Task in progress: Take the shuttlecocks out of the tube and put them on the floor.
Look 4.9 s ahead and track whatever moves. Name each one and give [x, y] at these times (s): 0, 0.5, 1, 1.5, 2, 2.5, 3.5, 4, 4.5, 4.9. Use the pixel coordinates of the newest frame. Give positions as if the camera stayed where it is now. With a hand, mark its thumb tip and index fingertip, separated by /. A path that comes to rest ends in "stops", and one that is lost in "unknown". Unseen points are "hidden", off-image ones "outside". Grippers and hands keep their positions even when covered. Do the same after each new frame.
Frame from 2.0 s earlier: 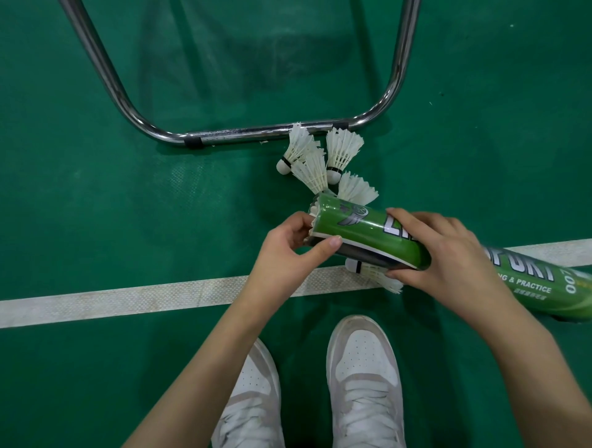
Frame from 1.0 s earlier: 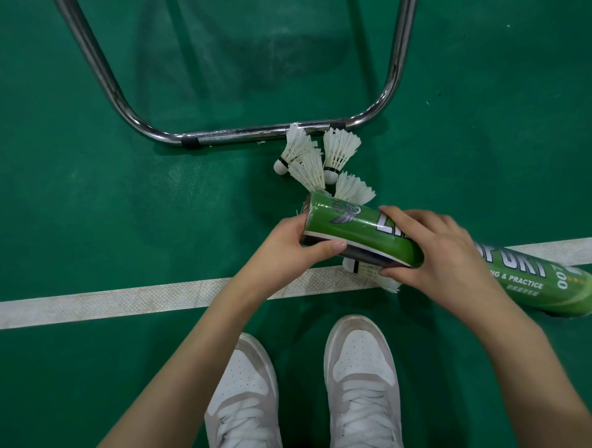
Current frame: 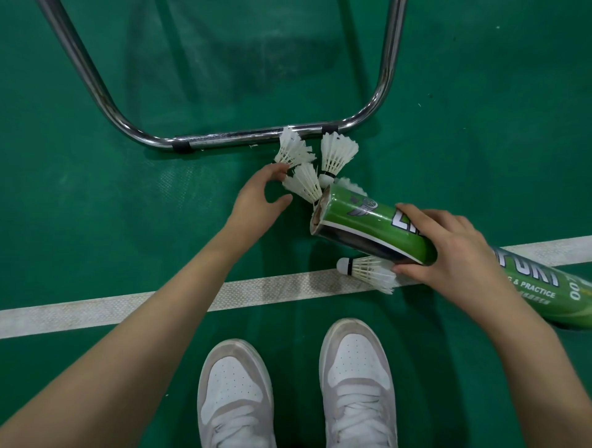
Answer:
white feather shuttlecock: [305, 185] [306, 202] [284, 192] [315, 207] [318, 210] hidden hidden hidden hidden hidden
white feather shuttlecock: [291, 151] [291, 151] [291, 151] [291, 151] [291, 151] [291, 151] [303, 149] [296, 162] [282, 176] [271, 181]
left hand: [290, 196]/[288, 165] [297, 211]/[294, 194] [260, 191]/[258, 176] [310, 215]/[312, 198] [331, 226]/[326, 199] [353, 240]/[337, 187] [324, 177]/[318, 136] [288, 165]/[306, 124] [278, 169]/[297, 135] [272, 165]/[280, 136]

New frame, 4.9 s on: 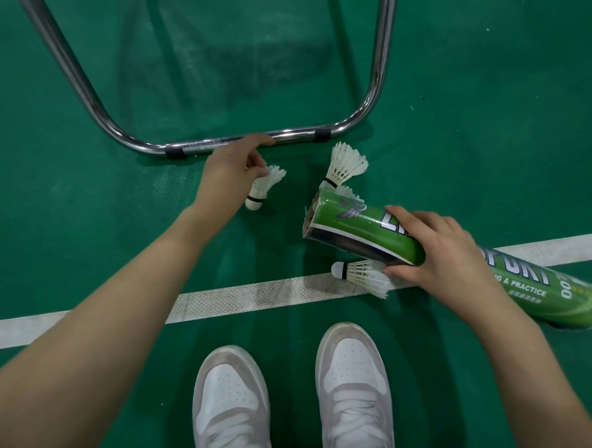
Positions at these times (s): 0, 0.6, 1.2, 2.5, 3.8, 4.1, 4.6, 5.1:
green shuttlecock tube: [450, 259] [449, 259] [445, 259] [437, 267] [493, 292] [483, 292] [480, 293] [495, 264]
white feather shuttlecock: [264, 186] [280, 203] [296, 215] hidden hidden hidden hidden hidden
white feather shuttlecock: [362, 275] [362, 275] [362, 275] [362, 275] [348, 274] [315, 267] [309, 252] [328, 200]
left hand: [264, 170]/[272, 140] [264, 197]/[260, 183] [284, 211]/[280, 193] [336, 257]/[323, 180] [359, 288]/[334, 236] [292, 265]/[273, 230] [304, 248]/[275, 218] [317, 206]/[303, 153]
right hand: [381, 270]/[387, 203] [382, 271]/[387, 204] [376, 273]/[378, 207] [369, 287]/[364, 221] [418, 297]/[426, 231] [413, 296]/[420, 233] [403, 300]/[408, 236] [401, 274]/[410, 197]

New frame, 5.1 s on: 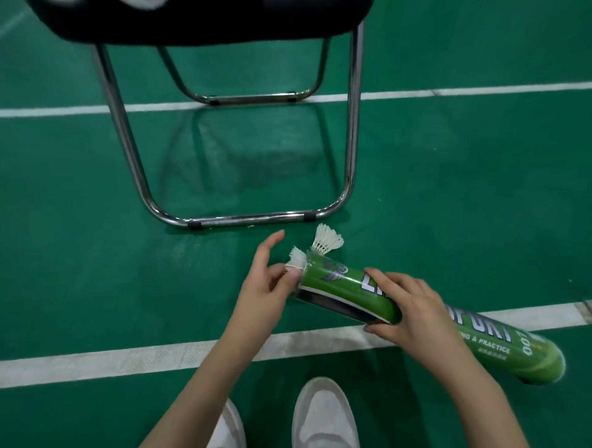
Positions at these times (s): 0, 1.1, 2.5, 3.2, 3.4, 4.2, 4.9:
green shuttlecock tube: [427, 319] [436, 297] [435, 324] [433, 327] [430, 327] [415, 330] [409, 332]
white feather shuttlecock: hidden hidden [316, 286] [290, 270] [293, 267] hidden hidden
left hand: [294, 269]/[286, 232] [333, 270]/[317, 208] [318, 278]/[321, 230] [280, 257]/[266, 237] [281, 253]/[266, 234] [304, 273]/[302, 256] [320, 302]/[308, 254]
right hand: [362, 327]/[364, 265] [368, 305]/[370, 242] [377, 320]/[386, 266] [372, 324]/[379, 271] [369, 324]/[376, 272] [353, 329]/[359, 275] [347, 334]/[353, 279]

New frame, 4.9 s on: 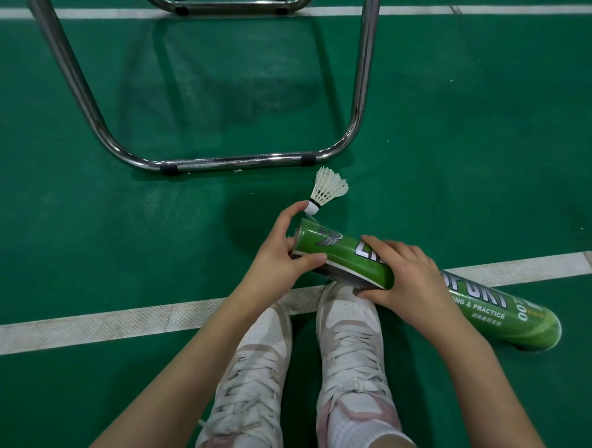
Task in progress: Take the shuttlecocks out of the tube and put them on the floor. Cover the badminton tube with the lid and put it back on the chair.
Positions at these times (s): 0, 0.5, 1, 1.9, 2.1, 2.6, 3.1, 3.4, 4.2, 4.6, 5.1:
green shuttlecock tube: [426, 286] [430, 279] [467, 292] [455, 302] [448, 299] [425, 288] [420, 286] [416, 285] [409, 281] [375, 228] [319, 120]
white feather shuttlecock: [326, 189] [326, 189] [335, 188] [286, 232] [292, 236] [298, 235] hidden hidden hidden hidden hidden
left hand: [325, 256]/[312, 200] [319, 217]/[303, 181] [320, 200]/[344, 149] [274, 232]/[243, 202] [284, 239]/[254, 201] [287, 237]/[276, 205] [323, 268]/[295, 208] [318, 266]/[284, 196] [311, 262]/[261, 198] [294, 200]/[236, 160] [308, 44]/outside
right hand: [354, 289]/[362, 229] [360, 279]/[368, 219] [390, 281]/[406, 223] [380, 293]/[390, 237] [371, 293]/[381, 236] [355, 289]/[362, 231] [351, 290]/[356, 232] [348, 290]/[353, 231] [343, 288]/[347, 227] [324, 245]/[336, 175] [304, 166]/[329, 56]

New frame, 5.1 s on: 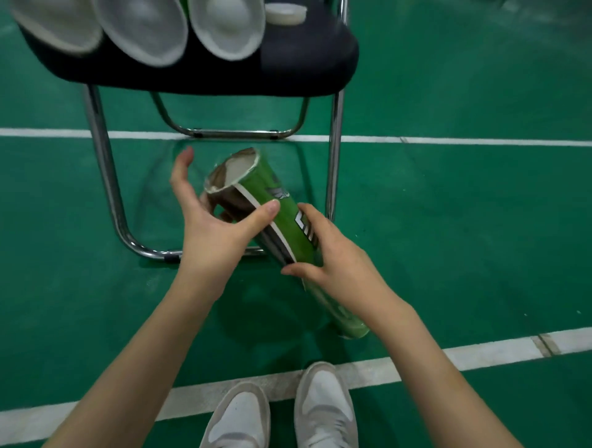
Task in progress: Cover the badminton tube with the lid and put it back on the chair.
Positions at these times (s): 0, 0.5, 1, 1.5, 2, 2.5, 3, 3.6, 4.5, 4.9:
green shuttlecock tube: [289, 242] [269, 165] [263, 138] [256, 182] [258, 210] [276, 275] [275, 289] [282, 274] [276, 325] [288, 326]
white plastic tube lid: [285, 14] [285, 14] [285, 14] outside outside [287, 152] [295, 169] [276, 183] [285, 216] [292, 226]
left hand: [280, 205]/[201, 145] [276, 81]/outside [282, 57]/outside [290, 132]/outside [294, 174]/[221, 54] [326, 232]/[258, 108] [333, 242]/[279, 124] [320, 258]/[268, 162] [253, 206]/[265, 207] [259, 216]/[271, 215]
right hand: [279, 270]/[297, 200] [304, 142]/[295, 114] [291, 15]/[284, 2] [284, 21]/[291, 5] [287, 7]/[290, 17] [261, 184]/[265, 169] [270, 204]/[256, 131] [257, 219]/[259, 156] [259, 234]/[257, 170] [273, 242]/[259, 169]

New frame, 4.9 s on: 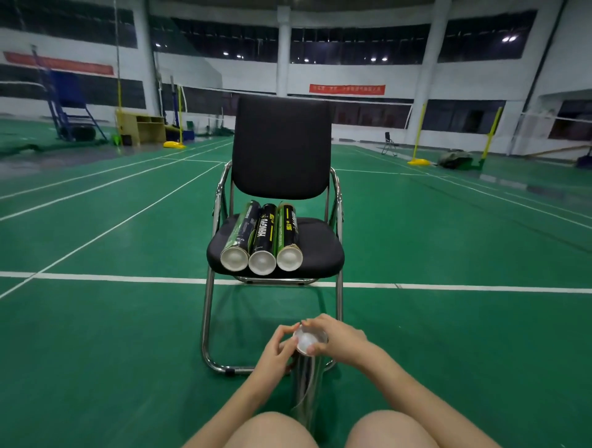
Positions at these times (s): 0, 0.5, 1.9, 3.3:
green shuttlecock tube: [308, 383] [305, 376] [345, 252] [308, 232]
white plastic tube lid: [310, 341] [307, 334] [359, 256] [312, 262]
left hand: [299, 337]/[302, 336] [297, 329]/[301, 326] [369, 267]/[347, 245] [304, 257]/[294, 244]
right hand: [303, 346]/[299, 319] [307, 339]/[299, 316] [361, 262]/[366, 220] [322, 259]/[313, 247]

